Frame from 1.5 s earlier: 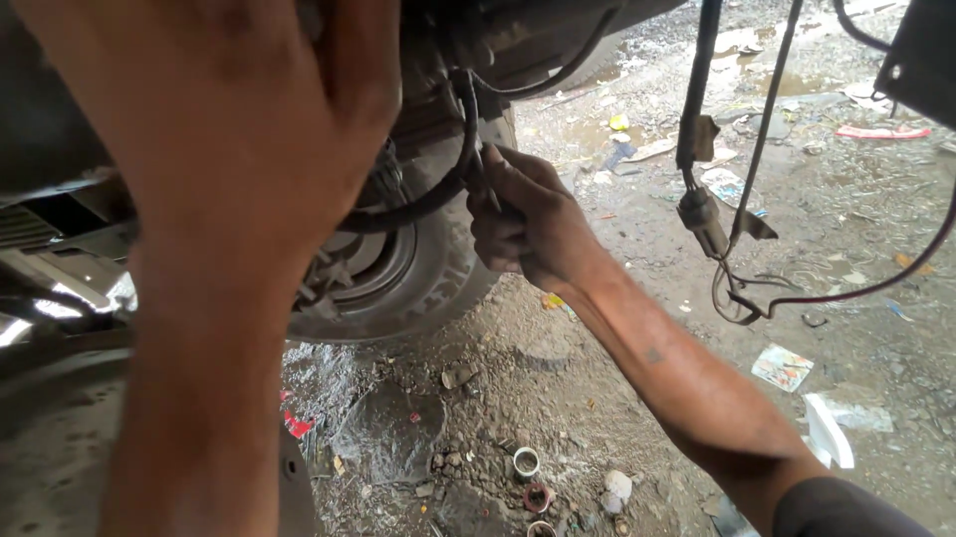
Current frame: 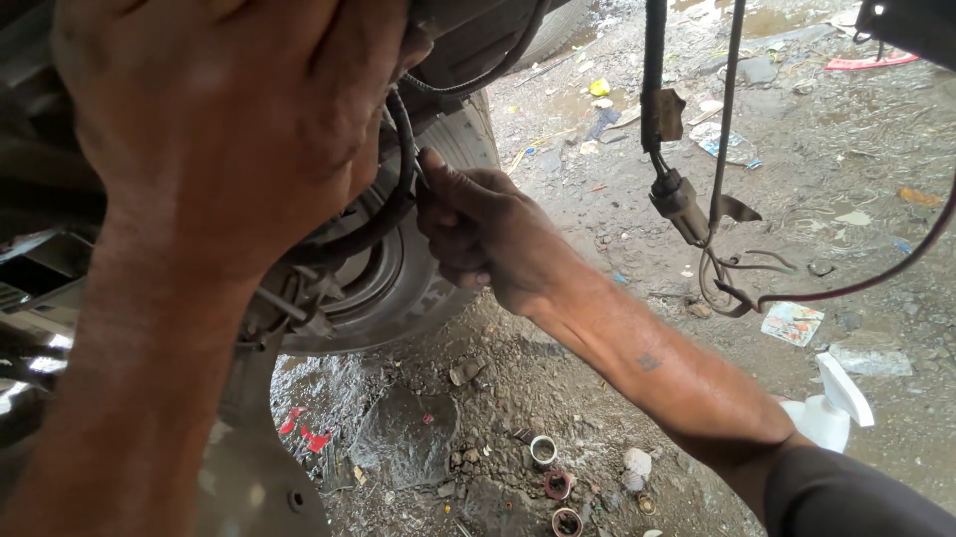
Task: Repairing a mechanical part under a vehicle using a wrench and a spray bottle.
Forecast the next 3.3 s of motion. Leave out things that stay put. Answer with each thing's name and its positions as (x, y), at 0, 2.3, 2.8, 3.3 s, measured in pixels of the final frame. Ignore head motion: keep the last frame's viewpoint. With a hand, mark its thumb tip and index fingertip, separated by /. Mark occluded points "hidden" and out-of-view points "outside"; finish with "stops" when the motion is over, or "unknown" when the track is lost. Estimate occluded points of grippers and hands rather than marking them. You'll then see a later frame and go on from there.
small silver open-end wrench: (417, 167) (607, 479) (551, 507) (551, 507)
white spray bottle: (820, 418) (820, 418) (820, 418) (749, 435)
right hand: (438, 151)/(458, 216) (598, 475)/(601, 479) (720, 473)/(774, 453) (727, 413)/(731, 383)

